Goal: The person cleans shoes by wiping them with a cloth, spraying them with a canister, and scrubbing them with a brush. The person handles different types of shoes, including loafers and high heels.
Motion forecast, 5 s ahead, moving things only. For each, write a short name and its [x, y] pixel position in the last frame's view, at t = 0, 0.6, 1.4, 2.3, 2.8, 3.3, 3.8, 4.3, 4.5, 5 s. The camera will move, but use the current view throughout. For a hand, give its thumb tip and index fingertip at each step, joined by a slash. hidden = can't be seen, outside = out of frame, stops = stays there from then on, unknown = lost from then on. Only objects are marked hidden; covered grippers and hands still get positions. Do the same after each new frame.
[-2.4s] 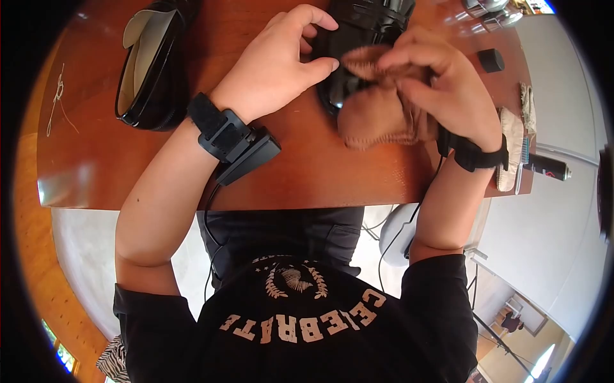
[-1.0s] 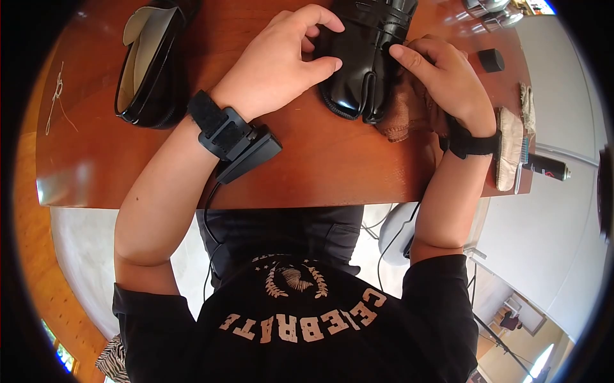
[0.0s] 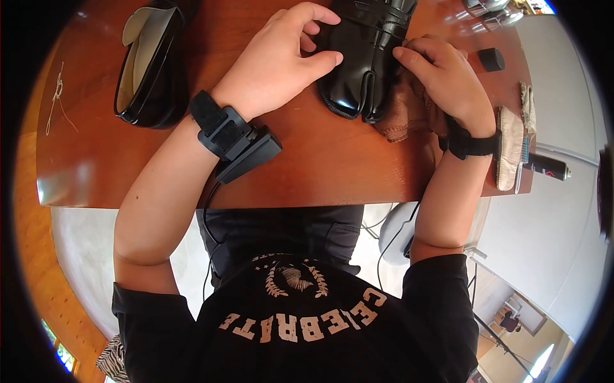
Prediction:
brown cloth with stitched edge: [407, 107] [389, 82] [381, 77] [379, 115] [377, 85] [376, 73] [373, 81] [373, 90] [374, 71] [374, 94]
black split-toe loafer: [366, 48] [354, 39] [356, 43] [363, 44] [352, 46] [351, 42] [349, 46] [349, 47] [349, 38] [346, 48]
right hand: [396, 50]/[405, 61] [433, 44]/[422, 20] [397, 59]/[393, 41] [392, 88]/[381, 74] [394, 63]/[387, 47] [398, 52]/[393, 35] [392, 60]/[384, 43] [389, 65]/[381, 49] [395, 55]/[387, 33] [390, 66]/[379, 52]

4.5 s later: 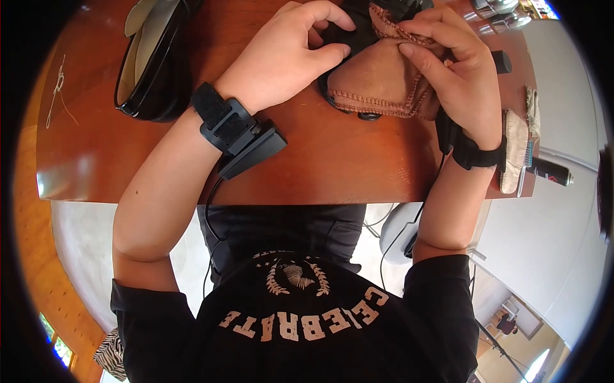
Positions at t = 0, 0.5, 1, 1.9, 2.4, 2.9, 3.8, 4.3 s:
brown cloth with stitched edge: [384, 69] [383, 92] [384, 94] [388, 68] [383, 96] [402, 58] [403, 65] [415, 45]
black split-toe loafer: [359, 34] [355, 44] [364, 31] [370, 19] [373, 26] [369, 22] [372, 29] [364, 53]
right hand: [405, 54]/[398, 31] [400, 64]/[390, 50] [397, 67]/[388, 51] [410, 46]/[407, 26] [400, 71]/[389, 53] [421, 41]/[419, 23] [418, 35]/[421, 25] [439, 22]/[443, 15]

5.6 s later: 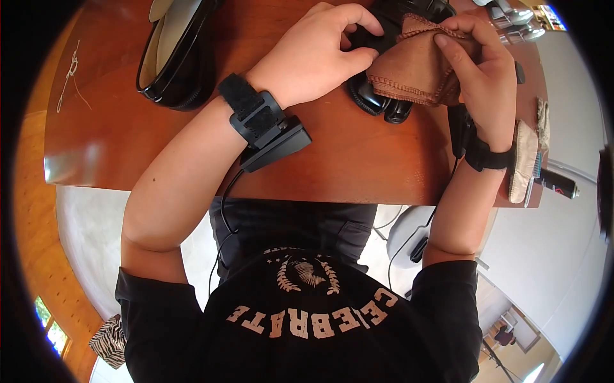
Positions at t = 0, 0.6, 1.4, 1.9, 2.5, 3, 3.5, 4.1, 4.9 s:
brown cloth with stitched edge: [415, 63] [417, 85] [415, 84] [426, 57] [414, 77] [424, 69] [418, 74] [424, 63] [426, 63]
black split-toe loafer: [389, 34] [390, 38] [388, 37] [392, 27] [392, 34] [400, 30] [398, 32] [393, 24] [395, 20]
right hand: [443, 37]/[444, 21] [431, 53]/[432, 37] [431, 55]/[432, 40] [462, 34]/[463, 22] [433, 59]/[434, 35] [434, 57]/[442, 39] [424, 59]/[434, 41] [433, 40]/[440, 33] [438, 41]/[442, 31]

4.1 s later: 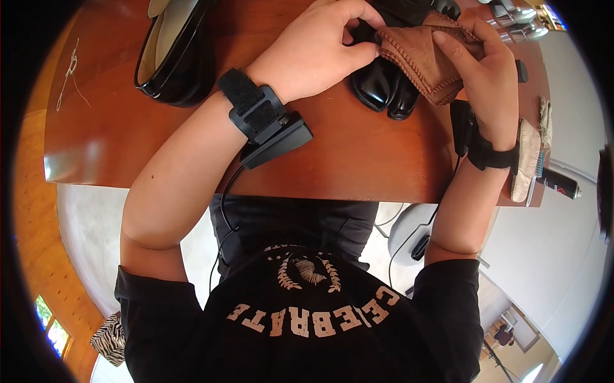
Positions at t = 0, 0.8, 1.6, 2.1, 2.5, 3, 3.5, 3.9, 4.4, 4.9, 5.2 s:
brown cloth with stitched edge: [427, 59] [429, 59] [424, 70] [421, 69] [423, 63] [425, 59] [420, 67] [425, 57] [425, 60] [422, 71] [426, 62]
black split-toe loafer: [395, 19] [398, 16] [398, 31] [402, 31] [404, 25] [405, 24] [401, 30] [403, 23] [402, 26] [402, 33] [402, 27]
right hand: [436, 37]/[444, 29] [442, 37]/[445, 27] [439, 42]/[439, 31] [438, 58]/[444, 32] [445, 52]/[451, 31] [444, 47]/[452, 31] [439, 55]/[446, 39] [440, 47]/[452, 36] [437, 46]/[453, 42] [439, 57]/[444, 41] [438, 48]/[455, 44]

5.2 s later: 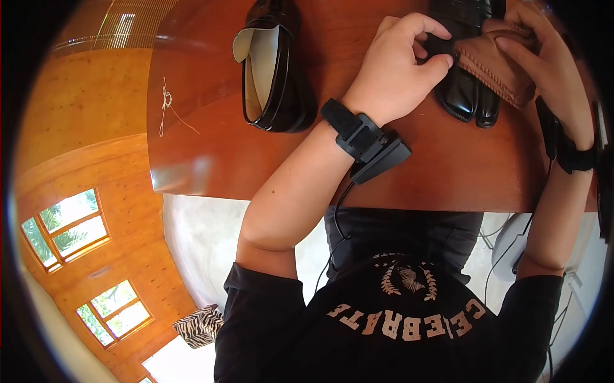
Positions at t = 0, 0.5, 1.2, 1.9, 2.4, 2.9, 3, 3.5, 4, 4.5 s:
brown cloth with stitched edge: [495, 62] [502, 70] [495, 65] [498, 75] [501, 80] [499, 69] [500, 76] [498, 65] [500, 76] [502, 81]
black split-toe loafer: [464, 29] [468, 36] [464, 33] [467, 38] [468, 41] [466, 36] [467, 38] [467, 33] [467, 39] [468, 41]
right hand: [500, 44]/[512, 37] [511, 50]/[505, 28] [495, 43]/[506, 36] [498, 55]/[501, 41] [508, 58]/[504, 41] [504, 48]/[508, 36] [508, 52]/[505, 36] [500, 44]/[508, 35] [503, 56]/[506, 41] [510, 60]/[506, 41]

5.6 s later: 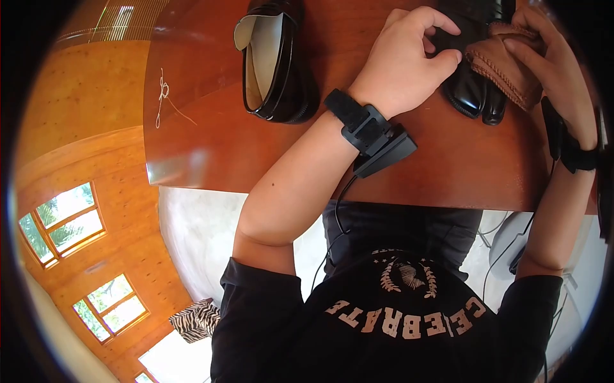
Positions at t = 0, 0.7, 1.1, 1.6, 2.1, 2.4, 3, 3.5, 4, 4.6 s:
brown cloth with stitched edge: [505, 65] [508, 63] [514, 78] [511, 86] [510, 86] [507, 77] [503, 30] [503, 73] [505, 56] [515, 34]
black split-toe loafer: [475, 33] [475, 32] [478, 38] [475, 41] [474, 41] [475, 37] [474, 53] [474, 34] [472, 30] [476, 49]
right hand: [512, 45]/[515, 34] [507, 41]/[511, 28] [523, 56]/[514, 32] [515, 61]/[510, 44] [513, 57]/[513, 47] [499, 40]/[510, 37] [519, 26]/[523, 6] [519, 60]/[519, 45] [519, 46]/[518, 35] [525, 20]/[518, 2]

